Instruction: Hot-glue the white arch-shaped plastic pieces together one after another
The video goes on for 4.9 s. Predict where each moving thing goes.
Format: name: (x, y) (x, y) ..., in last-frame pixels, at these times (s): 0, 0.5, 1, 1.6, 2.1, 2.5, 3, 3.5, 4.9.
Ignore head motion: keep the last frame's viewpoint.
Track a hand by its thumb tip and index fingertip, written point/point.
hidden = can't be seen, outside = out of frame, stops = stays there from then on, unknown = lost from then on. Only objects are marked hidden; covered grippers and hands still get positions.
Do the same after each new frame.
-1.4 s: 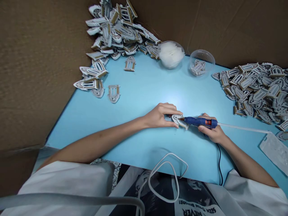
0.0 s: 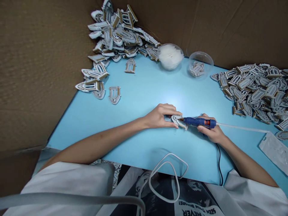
blue hot glue gun: (199, 122) (214, 119) (210, 117) (203, 123) (202, 123) (202, 123) (202, 124) (202, 124) (206, 117)
white arch-shaped plastic piece: (179, 122) (183, 122) (189, 131) (182, 120) (182, 120) (182, 120) (182, 120) (182, 120) (185, 123)
left hand: (180, 129)/(183, 118) (182, 130)/(186, 117) (189, 132)/(182, 131) (181, 127)/(185, 108) (182, 124)/(185, 108) (182, 123)/(185, 108) (181, 124)/(185, 108) (182, 124)/(185, 109) (185, 130)/(180, 116)
right hand: (195, 126)/(199, 130) (197, 125)/(201, 123) (191, 122)/(196, 120) (197, 127)/(196, 131) (195, 128)/(196, 133) (194, 128)/(200, 134) (195, 128)/(202, 134) (194, 128)/(202, 134) (195, 122)/(198, 120)

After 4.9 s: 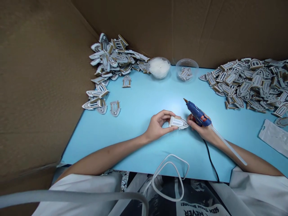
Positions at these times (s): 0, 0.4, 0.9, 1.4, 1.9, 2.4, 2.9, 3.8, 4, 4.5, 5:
blue hot glue gun: (198, 115) (188, 111) (189, 111) (190, 110) (190, 110) (190, 110) (190, 110) (190, 110) (190, 110) (189, 111) (200, 108)
white arch-shaped plastic piece: (179, 123) (170, 112) hidden hidden hidden hidden hidden hidden hidden hidden hidden
white arch-shaped plastic piece: (115, 108) (115, 108) (115, 108) (114, 107) (112, 107) (146, 114) (170, 119) (168, 120) (168, 120) (170, 120) (172, 119)
thin translucent window insert: hidden hidden hidden hidden hidden (175, 86) (176, 114) (170, 118) (171, 117) hidden hidden
left hand: (179, 129)/(174, 117) (174, 114)/(167, 112) (267, 54)/(244, 48) (124, 90)/(126, 89) (124, 112)/(125, 105) (150, 117)/(154, 109) (170, 119)/(177, 104) (169, 119)/(174, 104) (169, 119)/(175, 104) (170, 120)/(177, 105) (172, 124)/(172, 114)
right hand: (188, 121)/(192, 119) (190, 118)/(191, 111) (190, 117)/(191, 110) (195, 109)/(196, 106) (164, 73)/(161, 71) (176, 89)/(178, 91) (178, 114)/(177, 115) (171, 117)/(169, 119) (171, 117)/(170, 119) (188, 117)/(192, 110) (198, 115)/(197, 117)

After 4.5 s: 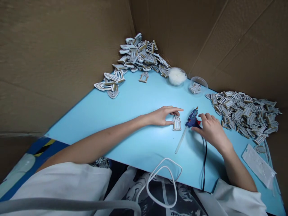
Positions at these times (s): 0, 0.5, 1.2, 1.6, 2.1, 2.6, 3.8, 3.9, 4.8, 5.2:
blue hot glue gun: (193, 120) (205, 120) (191, 125) (191, 125) (191, 125) (191, 125) (202, 126) (204, 124) (193, 129) (192, 128)
left hand: (175, 123)/(184, 112) (174, 127)/(177, 119) (176, 127)/(177, 119) (175, 127)/(176, 119) (176, 127)/(177, 119) (176, 127)/(176, 119) (176, 127)/(181, 117) (177, 127)/(182, 116) (174, 127)/(178, 123) (174, 127)/(178, 123)
right hand: (189, 126)/(194, 120) (202, 125)/(198, 127) (188, 127)/(191, 134) (188, 127)/(192, 134) (188, 127)/(192, 134) (189, 128)/(192, 133) (200, 130)/(194, 130) (202, 127)/(197, 128) (191, 131)/(193, 136) (190, 131)/(191, 135)

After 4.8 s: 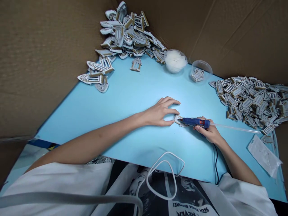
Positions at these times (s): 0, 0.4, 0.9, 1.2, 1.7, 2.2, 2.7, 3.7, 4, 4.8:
blue hot glue gun: (196, 122) (194, 122) (194, 122) (194, 122) (194, 122) (204, 120) (194, 115) stops
white arch-shaped plastic piece: (180, 121) (180, 121) (180, 121) (180, 121) (181, 122) (181, 122) (177, 113) hidden hidden hidden
white arch-shaped plastic piece: (136, 65) (136, 65) (136, 65) (136, 65) (136, 65) (136, 65) (136, 65) (147, 81) (150, 86) (166, 104)
right hand: (193, 126)/(195, 129) (192, 125)/(193, 128) (192, 125)/(193, 128) (191, 125)/(194, 129) (191, 125)/(193, 129) (198, 124)/(197, 124) (195, 122)/(196, 116) (195, 120)/(195, 116) (205, 99)/(203, 98) (174, 58)/(171, 61)

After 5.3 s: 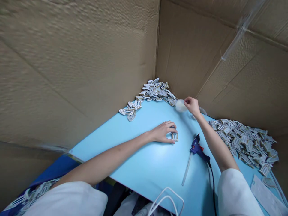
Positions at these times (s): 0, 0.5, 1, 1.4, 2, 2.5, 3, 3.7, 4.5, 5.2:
blue hot glue gun: (197, 148) (197, 148) (197, 148) (197, 148) (197, 148) (197, 148) (196, 144) (206, 143) (192, 150) (192, 149)
white arch-shaped plastic piece: (174, 136) (174, 136) (174, 136) (174, 137) (175, 137) (175, 137) (174, 136) (174, 136) (177, 145) (178, 146)
thin translucent window insert: (181, 104) (179, 125) (176, 131) (174, 134) (174, 136) (175, 136) hidden hidden hidden hidden
left hand: (174, 144)/(177, 135) (177, 128)/(177, 127) (174, 123)/(171, 126) (174, 125)/(171, 127) (174, 125)/(171, 128) (174, 126)/(171, 128) (175, 125)/(170, 127) (171, 132)/(179, 126) (177, 148)/(176, 141) (177, 148)/(177, 141)
right hand: (185, 103)/(183, 103) (181, 122)/(183, 122) (180, 133)/(176, 131) (176, 134)/(171, 135) (175, 133)/(171, 135) (177, 135)/(174, 136) (191, 144)/(194, 138) (205, 147)/(203, 152) (189, 152)/(190, 157) (189, 151)/(192, 156)

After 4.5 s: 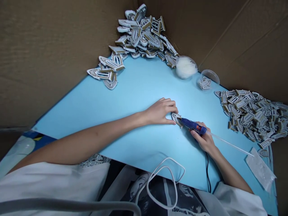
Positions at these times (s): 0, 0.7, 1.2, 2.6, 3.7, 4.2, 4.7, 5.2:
blue hot glue gun: (194, 126) (192, 126) (193, 126) (208, 131) (200, 133) stops
white arch-shaped plastic piece: (177, 120) (178, 121) (178, 120) (179, 121) (181, 128) stops
left hand: (176, 123)/(176, 115) (177, 124)/(177, 116) (177, 124)/(176, 116) (177, 124)/(181, 114) (176, 127)/(180, 122) stops
right hand: (190, 129)/(191, 133) (191, 129)/(194, 133) (191, 128)/(194, 133) (201, 134)/(194, 132) (193, 134)/(196, 138) (193, 133)/(195, 137) stops

